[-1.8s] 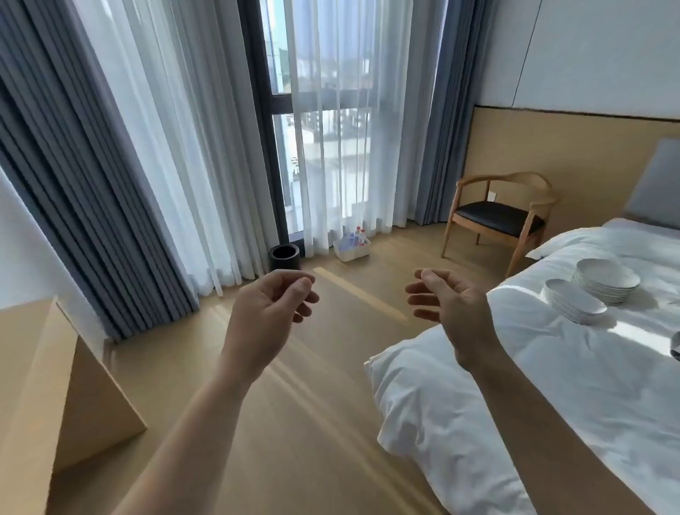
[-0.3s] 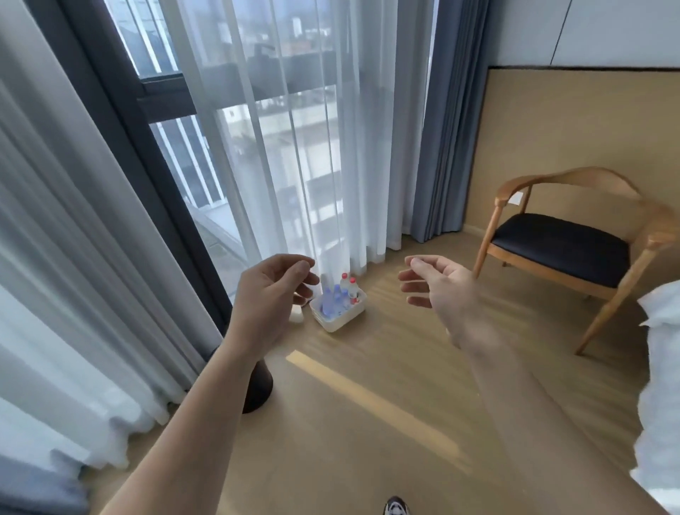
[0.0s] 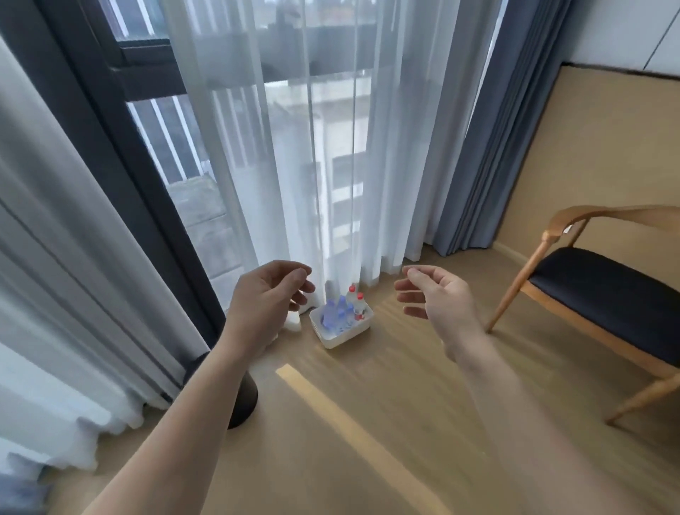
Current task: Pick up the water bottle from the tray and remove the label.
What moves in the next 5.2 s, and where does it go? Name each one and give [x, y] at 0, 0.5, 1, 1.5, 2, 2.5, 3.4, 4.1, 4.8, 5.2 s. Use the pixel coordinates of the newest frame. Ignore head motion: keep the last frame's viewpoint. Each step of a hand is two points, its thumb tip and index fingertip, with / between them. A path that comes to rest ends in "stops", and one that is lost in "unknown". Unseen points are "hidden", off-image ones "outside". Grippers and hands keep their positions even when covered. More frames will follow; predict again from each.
small blue-capped bottle: hidden hidden [339, 327] [339, 327] [339, 327] [339, 327] [339, 327] [343, 306] [347, 281] [348, 280]
left hand: [297, 271]/[310, 270] [333, 184]/[339, 183] [332, 205]/[338, 204] [333, 278]/[336, 277] [322, 329]/[323, 328] [313, 313]/[314, 310] [312, 313]/[311, 314] [343, 317]/[341, 312] [329, 272]/[334, 274] [344, 276]/[347, 276]
right hand: [412, 270]/[400, 271] [373, 190]/[368, 192] [369, 200]/[365, 201] [355, 261]/[352, 262] [328, 306]/[322, 299] [329, 301]/[329, 297] [330, 312]/[325, 309] [348, 297]/[340, 298] [349, 266]/[340, 274] [346, 267]/[342, 272]

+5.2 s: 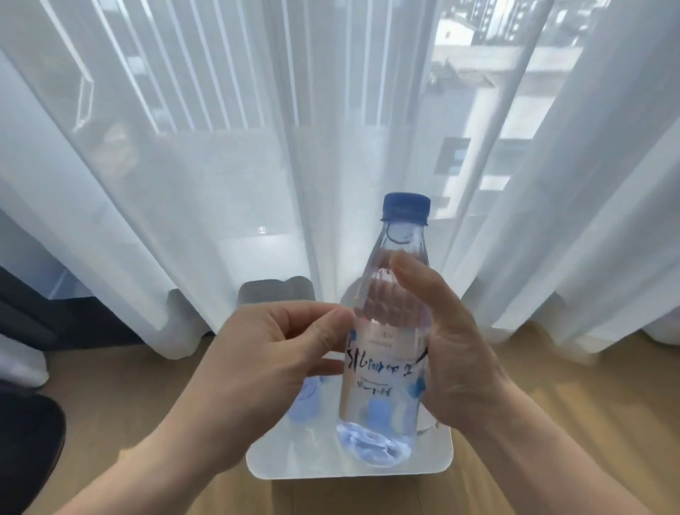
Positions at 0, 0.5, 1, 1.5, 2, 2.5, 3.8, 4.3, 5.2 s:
small blue-capped bottle: [388, 334] [400, 332] [400, 308] [383, 336] [326, 376] [299, 433] [305, 442] stops
small blue-capped bottle: [370, 418] [370, 418] [370, 418] [370, 418] [370, 418] [370, 418] [387, 313] [398, 335] [361, 359]
clear label with blue print: [385, 366] [392, 357] [361, 328] [273, 329] [273, 361] hidden hidden hidden hidden
clear label with blue print: hidden hidden hidden hidden hidden hidden [378, 317] [392, 347] [252, 338]
left hand: [351, 308]/[378, 317] [358, 335]/[366, 343] [309, 321]/[309, 338] [258, 322]/[262, 328] [256, 353]/[265, 353] [242, 328]/[258, 331] [340, 294]/[367, 307] [366, 336]/[367, 340] [246, 337]/[243, 334]
right hand: [392, 259]/[359, 279] [413, 253]/[368, 267] [387, 243]/[388, 253] [367, 280]/[356, 286] [301, 343]/[314, 324] [282, 440]/[284, 407] [444, 216]/[415, 228] [431, 217]/[393, 234] [333, 339]/[354, 303]

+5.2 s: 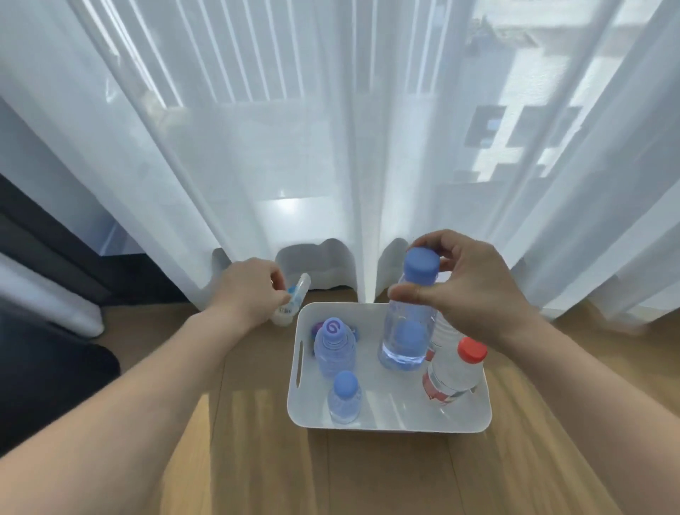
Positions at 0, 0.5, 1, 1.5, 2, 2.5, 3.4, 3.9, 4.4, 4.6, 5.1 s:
small blue-capped bottle: [410, 313] [387, 384] [376, 401] [382, 398] stops
small blue-capped bottle: [390, 331] [390, 331] [390, 331] [390, 331] [393, 235] [440, 252] [450, 240] [425, 279] [387, 342] [380, 357] [390, 351]
clear label with blue print: [294, 294] [305, 331] hidden hidden hidden hidden hidden hidden hidden hidden hidden
clear label with blue print: hidden hidden hidden [387, 349] [379, 251] [437, 262] [345, 262] [324, 300] hidden hidden hidden
left hand: [288, 293]/[285, 290] [295, 329]/[289, 327] [289, 303]/[295, 308] [303, 290]/[305, 296] [349, 239]/[362, 240] [413, 239]/[421, 236] [342, 247]/[336, 240] [316, 293]/[317, 296] [286, 281]/[294, 285] [288, 277]/[296, 283] [300, 271]/[305, 273]
right hand: [384, 291]/[405, 256] [380, 379]/[381, 348] [386, 400]/[368, 380] [388, 337]/[391, 305] [424, 220]/[440, 173] [491, 147]/[443, 156] [429, 189]/[467, 156] [396, 257]/[422, 221] [374, 346]/[372, 318] [394, 354]/[375, 343] [433, 304]/[463, 277]

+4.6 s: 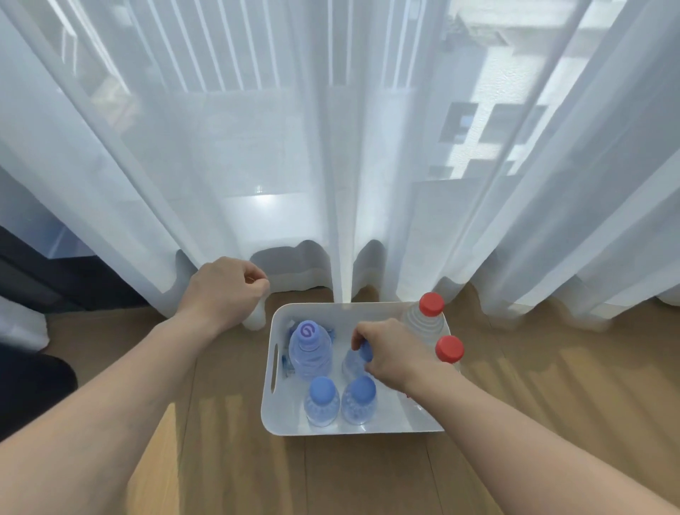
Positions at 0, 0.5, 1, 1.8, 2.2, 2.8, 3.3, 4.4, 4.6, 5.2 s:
clear red-capped bottle: [423, 320] [423, 320] [425, 313] [441, 242] [462, 226] [451, 235] [455, 216] [541, 278] hidden [589, 313]
red and white label: [406, 342] [406, 342] [413, 331] [406, 280] [402, 261] [405, 285] [398, 251] [451, 349] [486, 333] [475, 351]
left hand: [261, 280]/[270, 286] [274, 273]/[279, 275] [266, 268]/[273, 274] [385, 205]/[398, 201] [432, 301]/[414, 216] [408, 245]/[419, 246] [344, 224]/[349, 230] [409, 240]/[422, 235] [429, 276]/[439, 297] unknown
right hand: [372, 356]/[353, 345] [410, 304]/[439, 276] [429, 290]/[440, 278] [494, 118]/[451, 149] [484, 124]/[503, 155] [459, 128]/[480, 152] [501, 112]/[484, 116] [543, 183]/[490, 168] [541, 190]/[464, 180] unknown

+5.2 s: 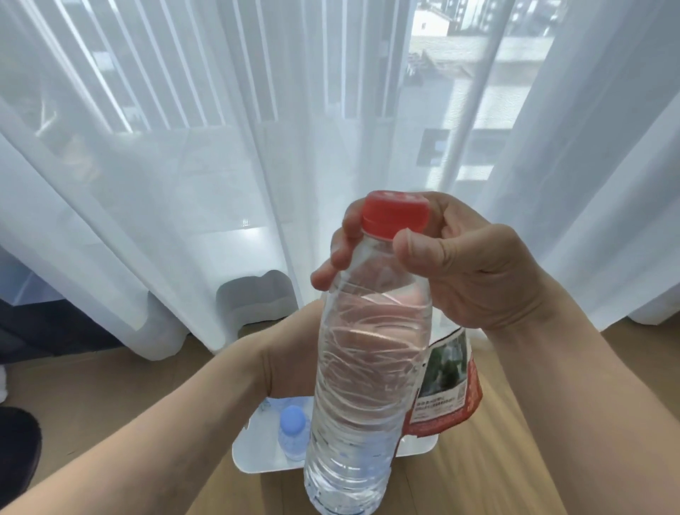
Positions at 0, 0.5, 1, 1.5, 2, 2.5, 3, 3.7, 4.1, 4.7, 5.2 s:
clear red-capped bottle: [378, 334] [383, 335] [302, 267] [185, 242] [116, 255] [143, 267] [357, 285] [430, 353] stops
clear red-capped bottle: [400, 395] [400, 395] [400, 395] [400, 395] [400, 395] [400, 395] [400, 395] [446, 405] [485, 369] [514, 299] [494, 294]
red and white label: [430, 368] [425, 382] [426, 335] [340, 307] [290, 336] [335, 347] stops
red and white label: [391, 410] [391, 410] [391, 410] [391, 410] [391, 410] [391, 410] [391, 410] [442, 422] [477, 391] [501, 318] [481, 315]

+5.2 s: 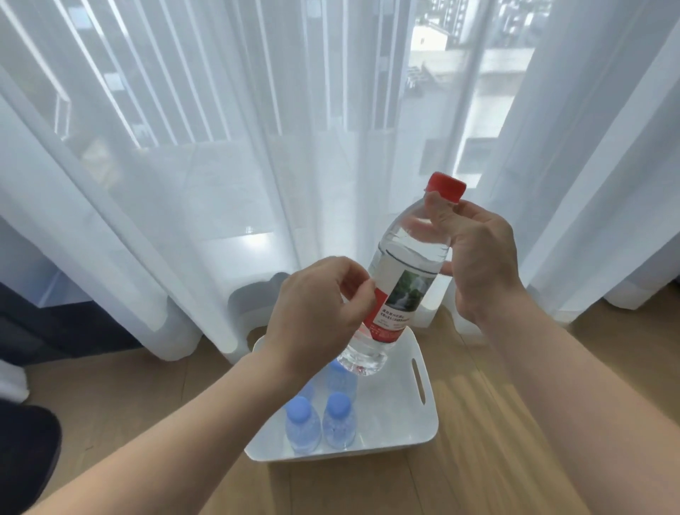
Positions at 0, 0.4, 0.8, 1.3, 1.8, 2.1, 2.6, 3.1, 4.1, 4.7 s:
clear red-capped bottle: [402, 276] [394, 266] [403, 304] [365, 299] [348, 299] [328, 288] [295, 260] [395, 356] [402, 400] [402, 400]
red and white label: [395, 297] [387, 278] [373, 310] [365, 331] [353, 336] [350, 306] [414, 370] [472, 310] [381, 327] [290, 351]
left hand: [372, 276]/[372, 284] [336, 259]/[344, 265] [306, 242]/[317, 239] [391, 287]/[381, 259] [330, 295]/[366, 265] [315, 282]/[333, 251] [317, 251]/[288, 224] [412, 373]/[394, 340] [378, 293]/[380, 278] [252, 334]/[258, 338]
right hand: [424, 190]/[416, 207] [442, 181]/[426, 201] [438, 197]/[401, 209] [380, 217]/[363, 225] [362, 308]/[339, 281] [378, 273]/[372, 282] [423, 329]/[424, 343] [497, 290]/[496, 294] [388, 296]/[379, 295] [408, 306]/[402, 297]

